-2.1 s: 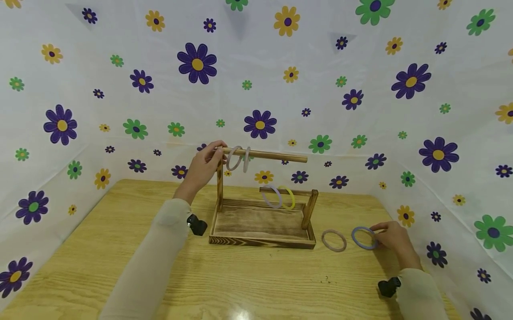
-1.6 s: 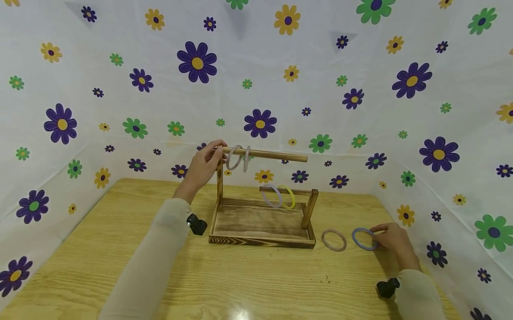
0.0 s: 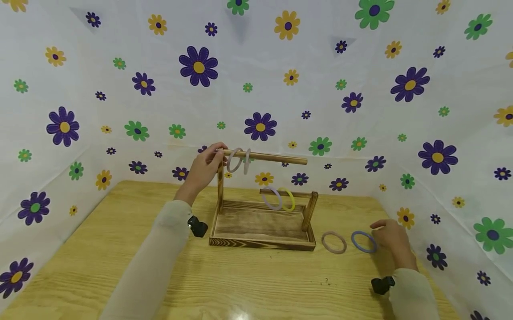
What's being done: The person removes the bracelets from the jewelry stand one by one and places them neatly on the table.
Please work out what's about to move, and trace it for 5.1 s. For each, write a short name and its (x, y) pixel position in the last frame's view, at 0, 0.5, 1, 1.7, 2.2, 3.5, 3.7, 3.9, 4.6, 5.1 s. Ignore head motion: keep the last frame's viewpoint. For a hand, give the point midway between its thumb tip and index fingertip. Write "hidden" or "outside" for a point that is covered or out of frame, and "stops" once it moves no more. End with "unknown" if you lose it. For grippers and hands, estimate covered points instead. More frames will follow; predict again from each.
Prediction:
right hand: (370, 227) (351, 208) (334, 197) (305, 185) (289, 177) (263, 171) (259, 170) (256, 168) (246, 167) (247, 168)

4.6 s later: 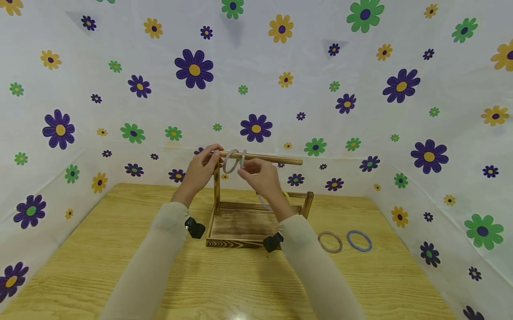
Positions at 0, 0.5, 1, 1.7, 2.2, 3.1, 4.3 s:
pale translucent pink bracelet: (243, 163) (243, 164) (251, 164) (264, 165) (274, 166) (292, 168) (322, 183)
right hand: (242, 168) (243, 169) (250, 169) (264, 168) (274, 168) (294, 169) (326, 183)

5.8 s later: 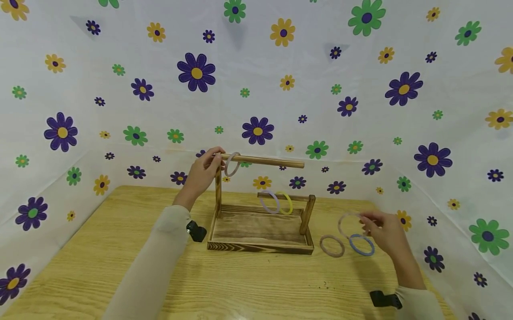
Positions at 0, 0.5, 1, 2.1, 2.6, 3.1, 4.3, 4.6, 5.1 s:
pale translucent pink bracelet: (353, 226) (357, 238) (361, 250) (366, 266) (367, 270) (369, 273) stops
right hand: (359, 215) (360, 225) (360, 234) (362, 251) (363, 254) (363, 258) stops

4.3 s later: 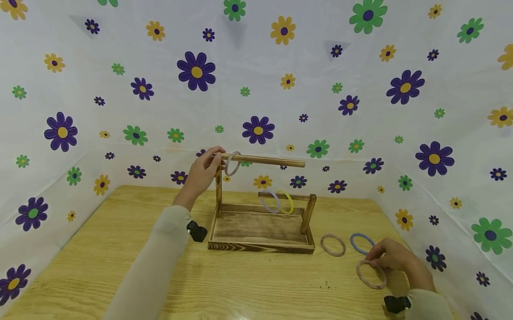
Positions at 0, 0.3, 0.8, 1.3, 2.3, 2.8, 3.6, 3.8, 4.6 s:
right hand: (367, 259) (367, 259) (367, 259) (366, 260) (352, 235) (326, 210) (302, 196) (296, 194) (264, 179)

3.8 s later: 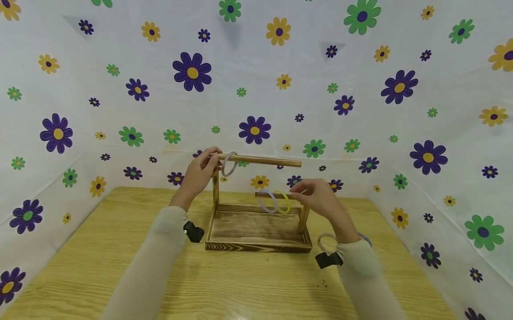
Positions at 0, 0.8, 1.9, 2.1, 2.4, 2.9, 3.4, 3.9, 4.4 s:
right hand: (292, 193) (261, 179) (233, 173) (231, 172) (228, 172) (226, 173) (227, 173) (232, 171) (237, 170)

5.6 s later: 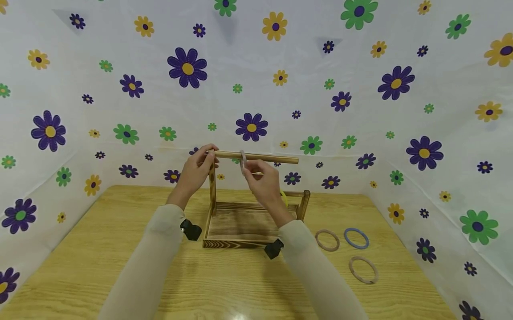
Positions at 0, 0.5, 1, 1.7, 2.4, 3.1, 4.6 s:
grayish beige bracelet: (243, 163) (247, 163) (251, 164) (259, 165) (265, 165) (273, 165) (280, 166)
right hand: (246, 167) (249, 167) (254, 168) (262, 167) (269, 168) (276, 169) (284, 169)

